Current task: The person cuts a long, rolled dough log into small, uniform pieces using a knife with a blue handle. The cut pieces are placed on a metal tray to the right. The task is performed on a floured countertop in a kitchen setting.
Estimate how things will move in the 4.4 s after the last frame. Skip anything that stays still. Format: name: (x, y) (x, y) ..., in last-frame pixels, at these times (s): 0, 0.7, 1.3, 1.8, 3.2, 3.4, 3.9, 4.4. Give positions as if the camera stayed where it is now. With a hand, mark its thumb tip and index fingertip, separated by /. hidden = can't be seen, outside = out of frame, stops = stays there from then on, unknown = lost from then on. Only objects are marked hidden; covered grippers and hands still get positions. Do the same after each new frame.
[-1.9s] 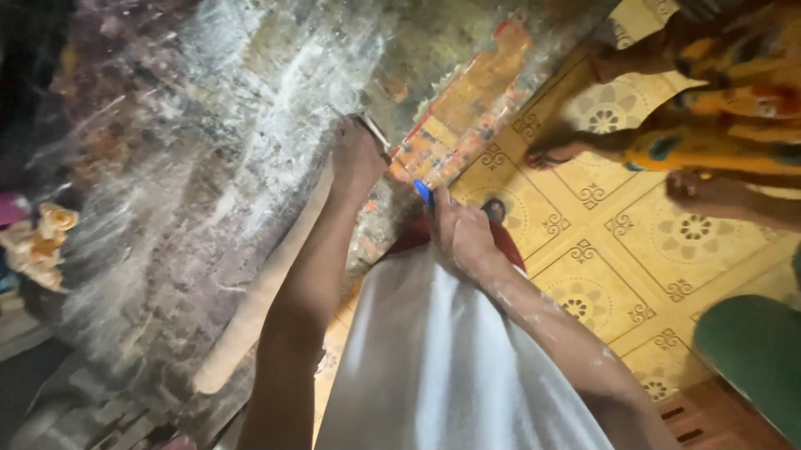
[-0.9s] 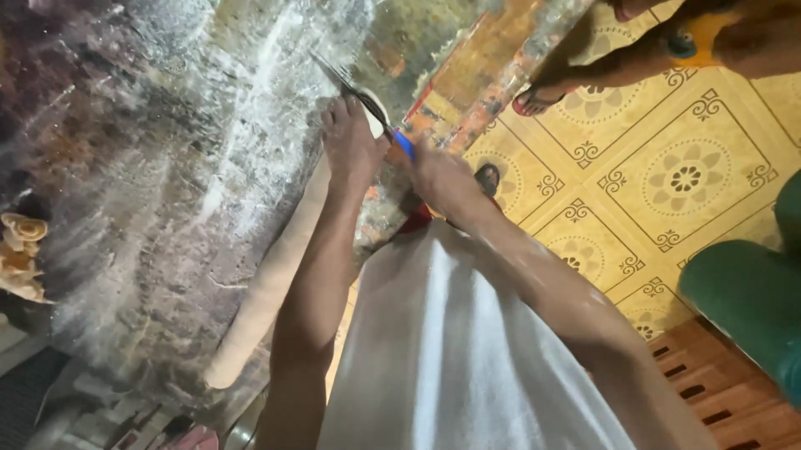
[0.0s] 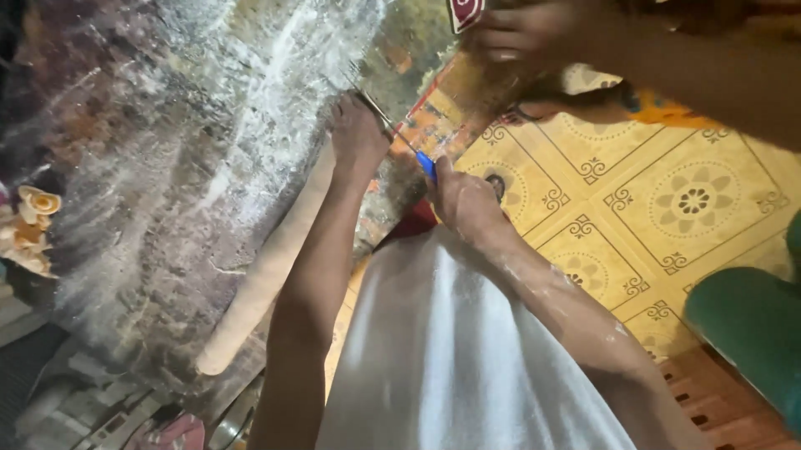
blue-handled knife: (400, 138) (394, 136) (412, 134) (368, 113) (360, 109) (386, 146) (425, 116) (358, 117)
left hand: (393, 136)/(352, 98) (390, 130)/(351, 95) (390, 140)/(348, 96) (382, 137)/(349, 98) (382, 139)/(346, 100) (382, 146)/(350, 115) (388, 134)/(346, 98) (382, 144)/(343, 104)
right hand: (425, 188)/(441, 180) (421, 186)/(435, 181) (425, 178)/(439, 165) (394, 156)/(407, 152) (384, 147)/(400, 149) (409, 195)/(425, 192) (433, 160)/(445, 156) (382, 154)/(393, 138)

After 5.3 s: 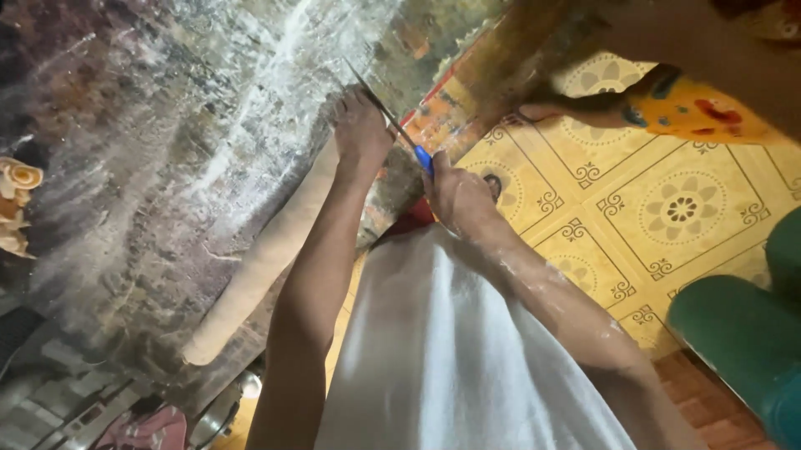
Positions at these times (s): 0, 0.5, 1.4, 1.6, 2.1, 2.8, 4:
blue-handled knife: (399, 129) (397, 136) (390, 125) (376, 107) (397, 142) (394, 139) (406, 152)
right hand: (424, 173)/(440, 170) (423, 188)/(435, 179) (414, 176)/(429, 168) (395, 155)/(415, 161) (415, 182)/(425, 171) (417, 187)/(434, 179) (432, 194)/(443, 192)

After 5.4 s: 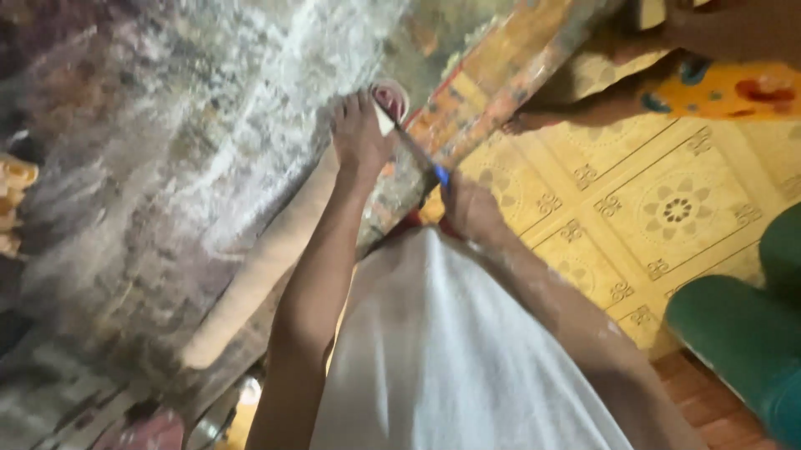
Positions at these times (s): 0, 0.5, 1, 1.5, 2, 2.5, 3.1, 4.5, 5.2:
blue-handled knife: (417, 148) (402, 139) (389, 121) (419, 140) (394, 137) (381, 117) (397, 147) (399, 151) (409, 162)
left hand: (394, 131)/(361, 95) (391, 140)/(356, 105) (395, 137)/(366, 106) (399, 143)/(354, 94) (385, 142)/(354, 102) (398, 141)/(358, 99) (381, 146)/(356, 110) (391, 157)/(352, 113) (390, 148)/(356, 111)
right hand: (443, 190)/(452, 181) (428, 187)/(445, 183) (412, 160)/(422, 159) (431, 174)/(447, 167) (416, 175)/(433, 179) (400, 151)/(413, 155) (424, 189)/(437, 186) (424, 195)/(440, 171) (424, 200)/(432, 183)

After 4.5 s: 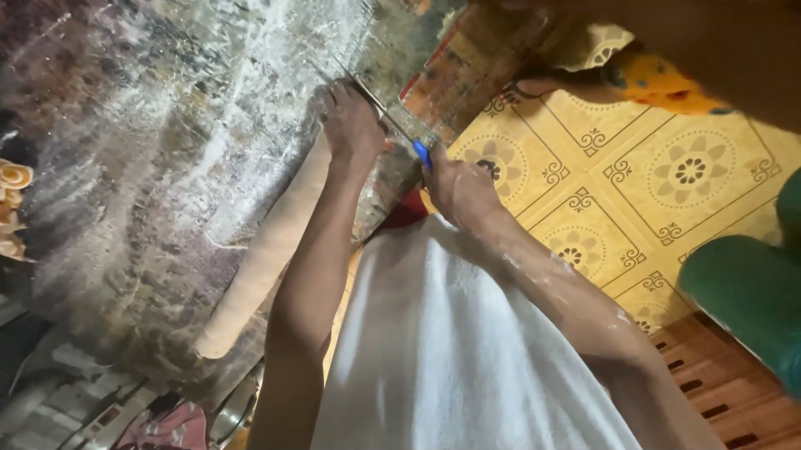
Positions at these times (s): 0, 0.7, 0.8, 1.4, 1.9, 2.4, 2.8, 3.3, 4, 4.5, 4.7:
blue-handled knife: (394, 122) (406, 134) (411, 134) (365, 95) (382, 113) (382, 127) (361, 99) (379, 119) (369, 116) (366, 107) (399, 147)
right hand: (424, 168)/(440, 142) (425, 173)/(432, 156) (441, 189)/(442, 173) (393, 141)/(401, 131) (410, 163)/(414, 148) (417, 182)/(430, 174) (386, 153)/(399, 145) (404, 165)/(413, 148) (393, 169)/(406, 165) (393, 146)/(404, 141) (423, 187)/(439, 178)

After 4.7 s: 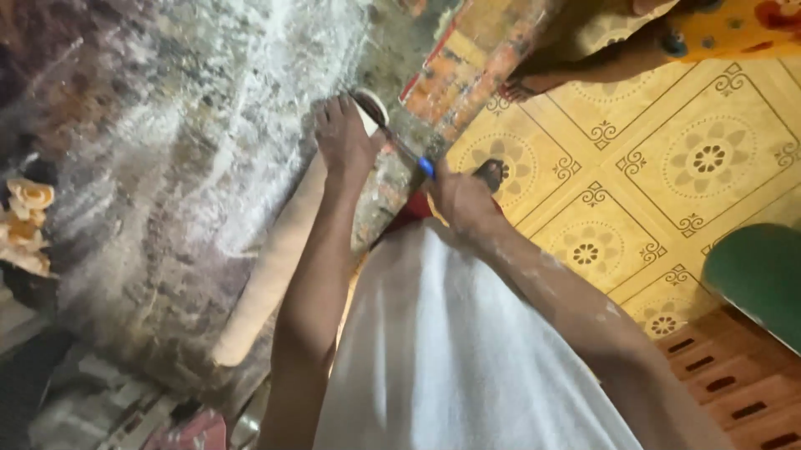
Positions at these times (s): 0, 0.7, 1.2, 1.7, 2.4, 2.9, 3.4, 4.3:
blue-handled knife: (400, 145) (364, 117) (380, 131) (380, 144) (361, 118) (394, 149) (365, 139) (373, 153)
left hand: (383, 136)/(344, 96) (381, 128)/(338, 100) (379, 136)/(338, 101) (373, 143)/(338, 112) (377, 144)/(335, 102) (377, 151)/(329, 108) (372, 149)/(332, 109) (370, 153)/(331, 119)
right hand: (427, 184)/(443, 175) (390, 164)/(402, 148) (404, 179)/(415, 168) (404, 191)/(423, 187) (402, 165)/(402, 140) (405, 184)/(424, 183) (397, 182)/(404, 170) (401, 195)/(417, 190)

